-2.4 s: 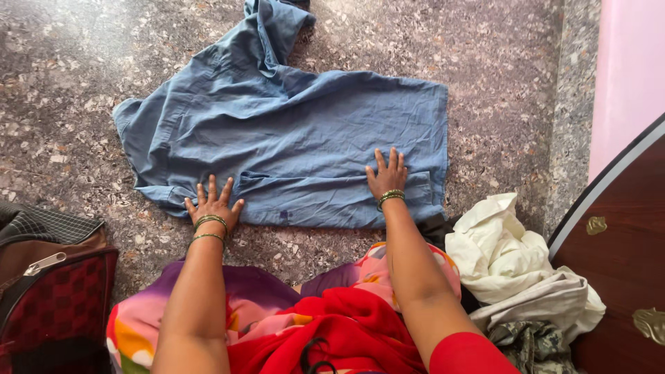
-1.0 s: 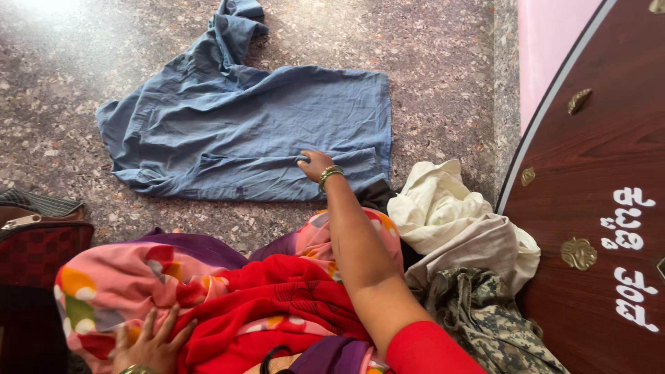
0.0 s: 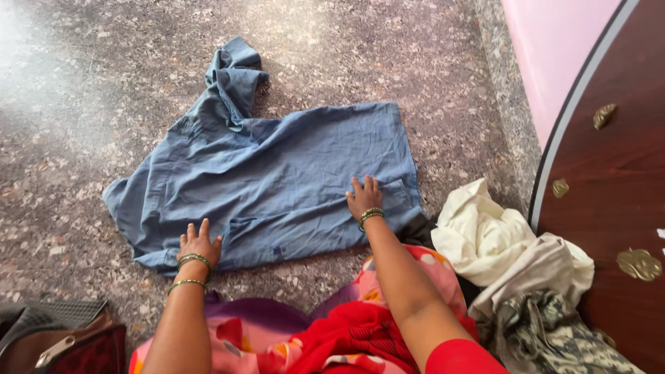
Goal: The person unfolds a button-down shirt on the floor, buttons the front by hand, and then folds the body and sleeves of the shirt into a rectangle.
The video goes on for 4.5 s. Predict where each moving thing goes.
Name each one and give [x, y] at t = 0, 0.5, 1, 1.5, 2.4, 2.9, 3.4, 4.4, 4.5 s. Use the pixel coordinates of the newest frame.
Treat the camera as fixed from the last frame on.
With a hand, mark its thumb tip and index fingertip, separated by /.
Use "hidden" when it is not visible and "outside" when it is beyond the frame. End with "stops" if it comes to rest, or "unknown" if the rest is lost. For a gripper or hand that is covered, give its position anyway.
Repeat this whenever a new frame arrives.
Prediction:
blue button-down shirt: [265, 187] [265, 187] [265, 187] [263, 191] [271, 196] [265, 202] [277, 182] stops
left hand: [222, 239]/[205, 219] [220, 234]/[205, 216] [217, 225]/[203, 222] [220, 120]/[198, 120] [294, 168]/[295, 166] [222, 147]/[208, 145] [258, 120]/[246, 112] [312, 165]/[297, 149] [314, 170]/[300, 153]
right hand: [347, 192]/[353, 176] [345, 190]/[355, 172] [350, 196]/[366, 181] [345, 183]/[353, 175] [348, 179]/[354, 172] [346, 177]/[352, 169] [349, 181]/[356, 173] [341, 182]/[346, 174] [341, 182]/[347, 173]

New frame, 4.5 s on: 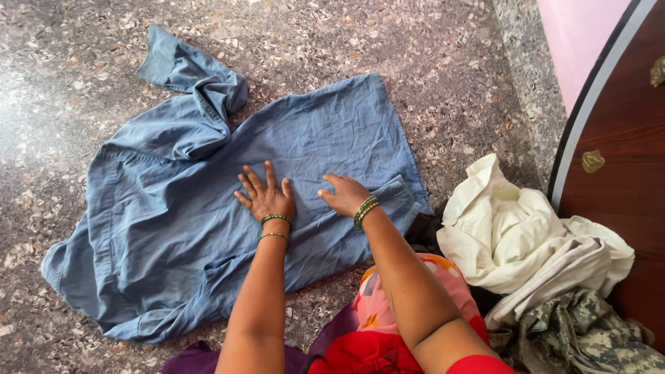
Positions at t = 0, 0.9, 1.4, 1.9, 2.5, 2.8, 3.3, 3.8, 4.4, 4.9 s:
blue button-down shirt: [237, 208] [237, 208] [243, 204] [241, 212] [244, 218] [235, 219] [240, 216] [235, 220] [235, 222] [234, 216]
left hand: [286, 179]/[266, 162] [207, 138]/[178, 123] [245, 133]/[226, 133] [254, 185]/[261, 180] [230, 121]/[189, 119] [304, 167]/[314, 150] [186, 163]/[165, 146] [95, 182]/[96, 175] [87, 206]/[90, 195] [87, 197]/[95, 190]
right hand: [320, 193]/[326, 177] [323, 199]/[328, 180] [319, 198]/[325, 179] [319, 196]/[325, 177] [320, 195]/[326, 178] [350, 155]/[341, 156] [353, 157]/[383, 142] [393, 145]/[399, 133] [418, 145]/[410, 149] [434, 160]/[417, 163]

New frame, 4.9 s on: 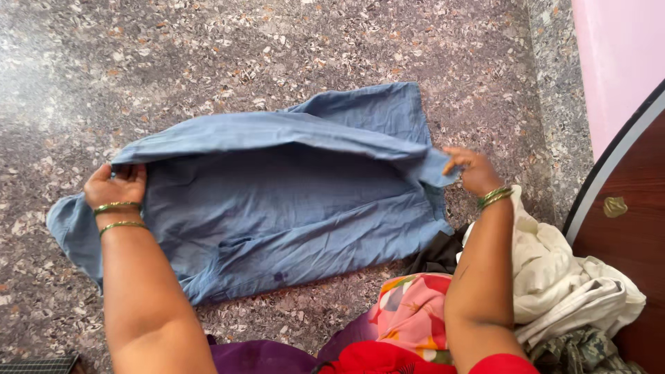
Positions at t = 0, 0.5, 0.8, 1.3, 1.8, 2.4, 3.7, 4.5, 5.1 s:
left hand: [103, 160]/[111, 154] [147, 139]/[155, 147] [123, 130]/[135, 124] [126, 148]/[133, 142] [130, 163]/[129, 163] [159, 161]/[170, 157] [273, 134]/[257, 112] [271, 131]/[263, 109] [215, 160]/[196, 144]
right hand: [464, 169]/[448, 170] [413, 176]/[431, 150] [424, 168]/[431, 154] [427, 167]/[426, 146] [418, 160]/[426, 143] [414, 139]/[414, 129] [341, 138]/[343, 118] [288, 137]/[288, 114] [356, 142]/[367, 121]

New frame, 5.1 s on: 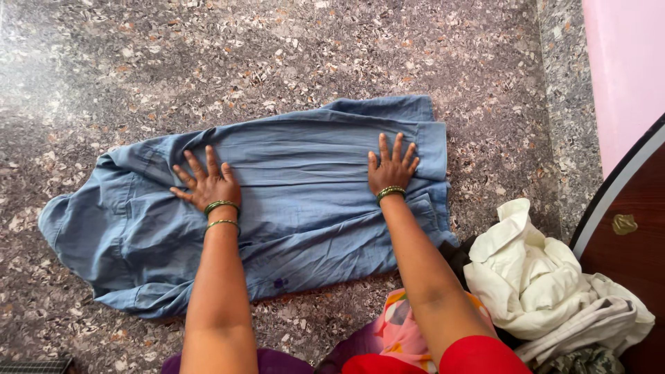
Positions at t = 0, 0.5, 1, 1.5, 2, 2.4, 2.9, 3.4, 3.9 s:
blue button-down shirt: [258, 206] [258, 206] [261, 209] [259, 211] [257, 213] [253, 214] [249, 223] stops
left hand: [226, 163]/[208, 145] [178, 154]/[152, 120] [163, 161]/[152, 150] [130, 188]/[141, 186] [115, 188]/[124, 186] [113, 187]/[121, 184] [117, 220]/[116, 199] [314, 168]/[302, 146] [216, 163]/[199, 147]
right hand: [369, 154]/[381, 134] [390, 131]/[398, 101] [423, 130]/[416, 114] [444, 148]/[436, 140] [465, 146]/[457, 136] [469, 159]/[464, 150] [462, 201]/[456, 174] [347, 174]/[350, 153] [412, 159]/[428, 140]

